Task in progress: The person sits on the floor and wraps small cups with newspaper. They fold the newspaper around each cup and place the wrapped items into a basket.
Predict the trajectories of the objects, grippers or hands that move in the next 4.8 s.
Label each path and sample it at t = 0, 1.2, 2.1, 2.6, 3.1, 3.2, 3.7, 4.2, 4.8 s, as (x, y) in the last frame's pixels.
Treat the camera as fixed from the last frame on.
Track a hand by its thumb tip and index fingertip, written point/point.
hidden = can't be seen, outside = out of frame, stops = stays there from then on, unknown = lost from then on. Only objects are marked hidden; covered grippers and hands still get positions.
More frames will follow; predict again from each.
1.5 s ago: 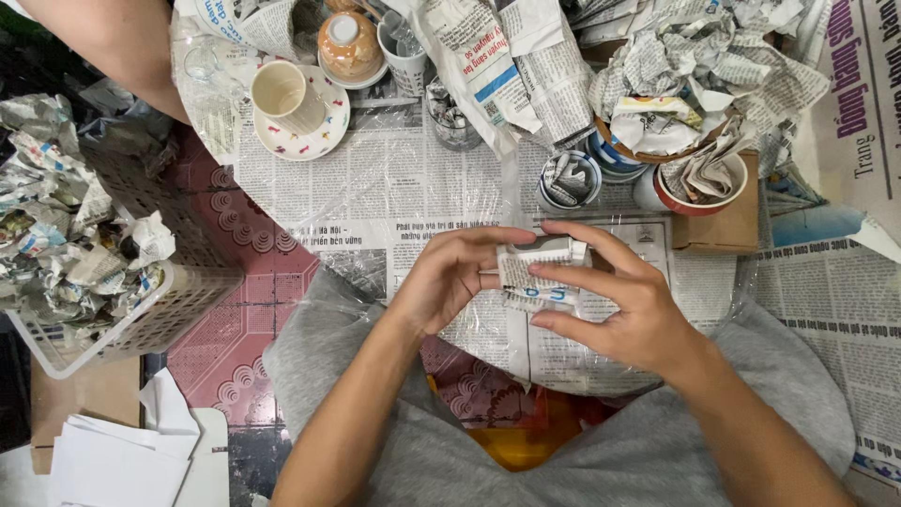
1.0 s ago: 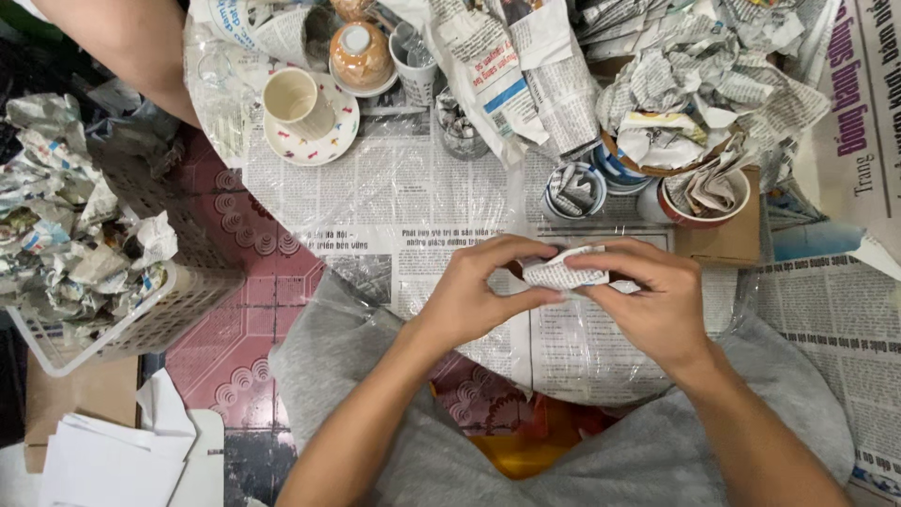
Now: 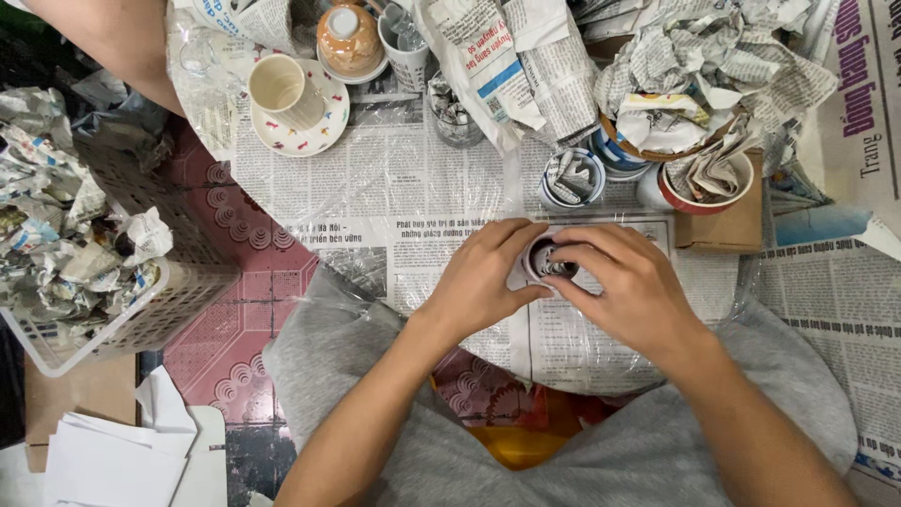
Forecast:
small pink cup: (545, 262) (523, 143) stops
small folded newspaper piece: (553, 262) (523, 139) stops
newspaper strip with red and blue print: (479, 68) (479, 68) (411, 23) (520, 213) (540, 254) (531, 265) (530, 259) (518, 252) (552, 264)
left hand: (546, 296)/(543, 222) (540, 178)/(503, 129) (446, 98)/(426, 47) (519, 259)/(526, 219) (531, 256)/(540, 236) (519, 249)/(538, 230) (518, 261)/(527, 245) (511, 255)/(525, 236) (534, 289)/(542, 275)
right hand: (554, 279)/(559, 255) (523, 274)/(523, 235) (533, 261)/(533, 228) (556, 268)/(552, 227) (570, 250)/(566, 221) (567, 261)/(550, 249) (566, 267)/(546, 247) (533, 284)/(528, 258) (574, 276)/(562, 261)

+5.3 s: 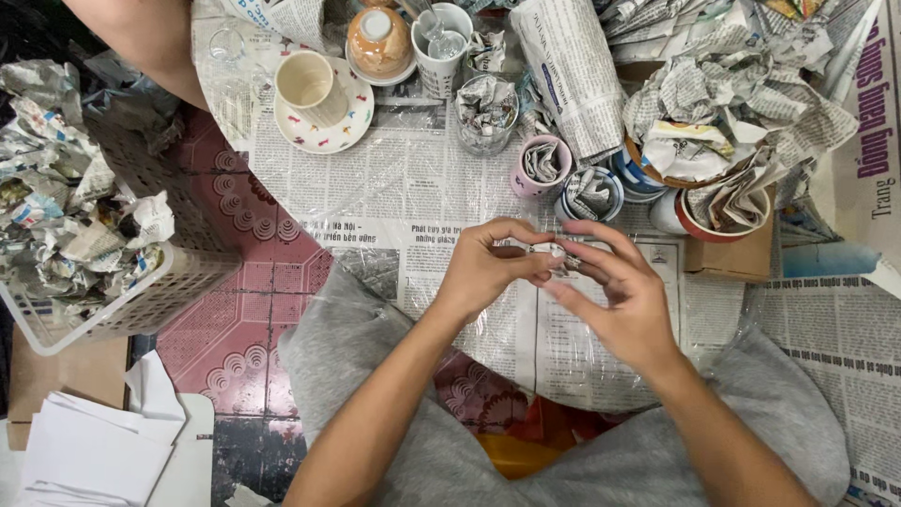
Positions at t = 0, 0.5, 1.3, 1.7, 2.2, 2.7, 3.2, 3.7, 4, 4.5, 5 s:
newspaper strip with red and blue print: (550, 258) (592, 190) (547, 153) (543, 163) stops
tall cup wrapped in newspaper with blue lettering: (282, 17) (282, 17) (282, 17) (282, 17) (282, 17) (282, 17) outside outside outside (316, 118) (558, 285)
left hand: (547, 260)/(545, 249) (566, 218)/(558, 175) (544, 192)/(546, 145) (453, 147)/(436, 107) (399, 145)/(388, 121) (303, 30)/outside (315, 43)/outside (305, 35)/outside outside (382, 191)/(284, 68) (513, 344)/(496, 247)
right hand: (560, 286)/(562, 246) (597, 213)/(596, 195) (564, 163)/(557, 151) (562, 226)/(561, 198) (512, 288)/(509, 241) (466, 287)/(474, 235) (455, 278)/(457, 233) (453, 276)/(455, 234) (451, 274)/(454, 231) (456, 237)/(451, 177) (620, 263)/(607, 247)

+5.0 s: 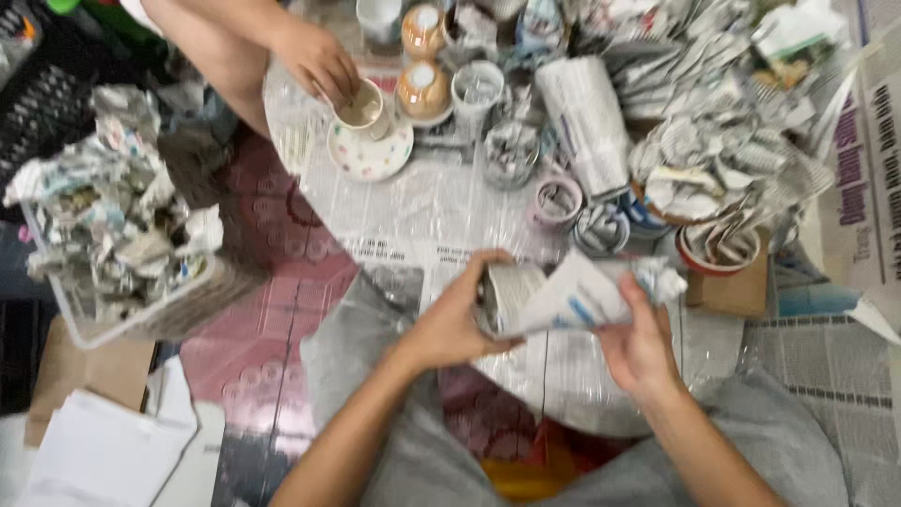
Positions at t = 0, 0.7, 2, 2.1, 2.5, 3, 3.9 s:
tall cup wrapped in newspaper with blue lettering: (563, 296) (536, 289) (575, 292) (547, 306) (552, 337) (550, 321) (541, 306)
left hand: (520, 349)/(509, 259) (519, 325)/(505, 259) (537, 353)/(530, 247) (522, 328)/(525, 265) (529, 339)/(535, 316) (478, 297)/(497, 293) (447, 332)/(454, 324)
right hand: (622, 285)/(610, 271) (589, 285)/(589, 265) (523, 335)/(561, 272) (524, 336)/(573, 272) (517, 358)/(559, 286) (517, 352)/(552, 287) (550, 331)/(581, 271)

